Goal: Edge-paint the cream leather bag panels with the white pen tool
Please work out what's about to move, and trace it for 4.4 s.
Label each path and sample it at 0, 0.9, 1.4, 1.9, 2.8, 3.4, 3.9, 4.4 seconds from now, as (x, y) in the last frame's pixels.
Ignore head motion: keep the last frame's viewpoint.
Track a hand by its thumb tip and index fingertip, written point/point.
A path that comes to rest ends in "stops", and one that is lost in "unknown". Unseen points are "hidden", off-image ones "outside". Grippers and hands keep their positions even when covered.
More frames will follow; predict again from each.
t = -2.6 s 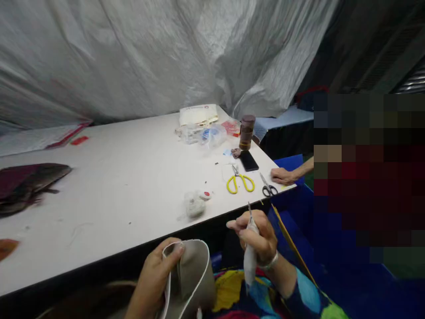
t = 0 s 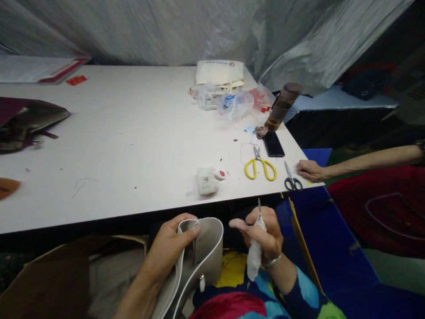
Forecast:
white pen tool: (256, 245) (256, 214) (245, 193) (238, 193) (238, 193) (232, 190) (248, 189) (237, 193)
cream leather bag: (196, 264) (197, 262) (198, 260) (198, 259) (196, 271) (199, 273) (195, 266) (192, 268)
left hand: (202, 227)/(197, 226) (208, 222)/(204, 221) (207, 219)/(203, 222) (209, 219)/(204, 220) (214, 224)/(210, 224) (219, 225)/(216, 229) (208, 218)/(203, 219) (206, 216)/(201, 216)
right hand: (237, 223)/(243, 231) (236, 204)/(229, 195) (225, 189)/(225, 188) (220, 190)/(220, 188) (222, 198)/(221, 205) (218, 199)/(224, 210) (229, 185)/(228, 186) (220, 189)/(220, 189)

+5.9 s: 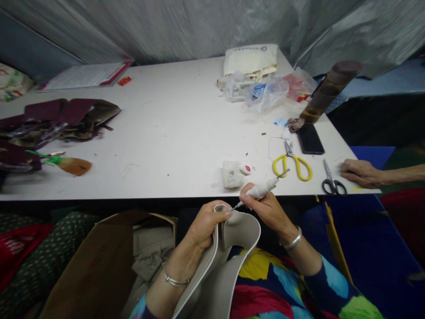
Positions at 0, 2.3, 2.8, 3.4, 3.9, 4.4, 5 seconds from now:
white pen tool: (260, 191) outside (228, 271) (220, 264) (216, 263) (225, 247) (221, 236)
cream leather bag: (219, 261) (137, 296) (170, 247) (179, 242) (180, 242) (176, 256) (171, 311)
left hand: (235, 213)/(230, 211) (74, 235)/(65, 230) (122, 225)/(116, 221) (143, 231)/(136, 229) (145, 234)/(138, 229) (114, 258)/(123, 243) (197, 248)/(219, 210)
right hand: (240, 195)/(243, 203) (226, 300)/(215, 297) (207, 273)/(214, 253) (221, 259)/(202, 258) (228, 264)/(195, 264) (220, 244)/(209, 244) (207, 241)/(205, 235)

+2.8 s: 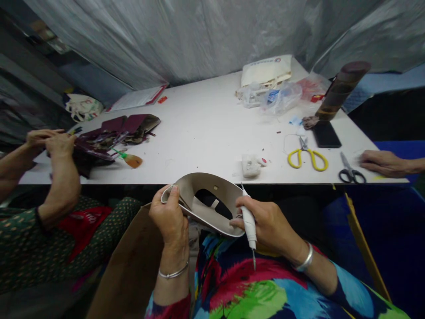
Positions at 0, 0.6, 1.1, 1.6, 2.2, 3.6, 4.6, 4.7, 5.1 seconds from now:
white pen tool: (249, 223) (242, 224) (239, 224) (246, 211) (243, 197) (301, 178) (282, 170) stops
cream leather bag: (207, 204) (211, 207) (212, 208) (210, 213) (210, 239) (187, 227) (236, 224) stops
left hand: (178, 186)/(173, 185) (186, 198)/(181, 198) (187, 201)/(181, 199) (171, 210)/(172, 206) (226, 206)/(241, 182) (206, 175)/(204, 180) (253, 195)/(250, 197) stops
right hand: (233, 223)/(238, 211) (243, 223)/(229, 217) (249, 228)/(223, 221) (242, 211)/(234, 206) (232, 202)/(232, 193) (284, 168)/(275, 169) (265, 166)/(265, 167) stops

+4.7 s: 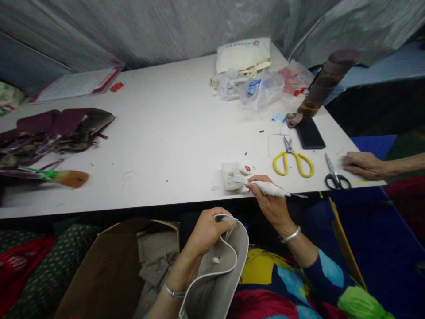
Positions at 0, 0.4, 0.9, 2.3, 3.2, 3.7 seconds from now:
white pen tool: (268, 189) (267, 190) (274, 206) (270, 187) (260, 194) (254, 200)
cream leather bag: (218, 270) (216, 274) (220, 283) (210, 274) (208, 279) (208, 282)
right hand: (249, 185)/(249, 183) (248, 186)/(248, 183) (253, 209)/(252, 213) (252, 182)/(250, 184) (243, 198)/(243, 206) (236, 204)/(237, 210)

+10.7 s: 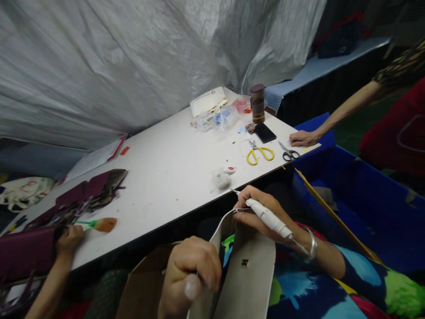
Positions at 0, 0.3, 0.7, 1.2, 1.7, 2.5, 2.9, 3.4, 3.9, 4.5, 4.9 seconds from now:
white pen tool: (269, 218) (269, 229) (267, 224) (270, 223) (267, 225) (260, 213) (259, 188) (246, 171) (240, 175) (238, 175) (243, 171)
cream leather bag: (237, 268) (223, 272) (226, 257) (232, 253) (231, 254) (238, 241) (235, 225) (234, 216) (232, 214) (230, 219) (232, 221)
left hand: (195, 279)/(208, 284) (214, 210)/(224, 193) (216, 207)/(223, 194) (218, 202)/(219, 199) (210, 196)/(220, 204) (242, 209)/(239, 205) (230, 203)/(230, 207) (232, 196)/(231, 201) (229, 196)/(228, 201) (228, 197)/(228, 201) (232, 197)/(231, 202)
right hand: (236, 216)/(240, 211) (237, 222)/(239, 217) (239, 214)/(243, 212) (240, 213)/(245, 212) (238, 213)/(242, 212) (239, 206)/(241, 203) (240, 183)/(238, 182) (230, 173)/(233, 174) (226, 176)/(228, 177) (225, 177)/(227, 178) (231, 176)/(235, 184)

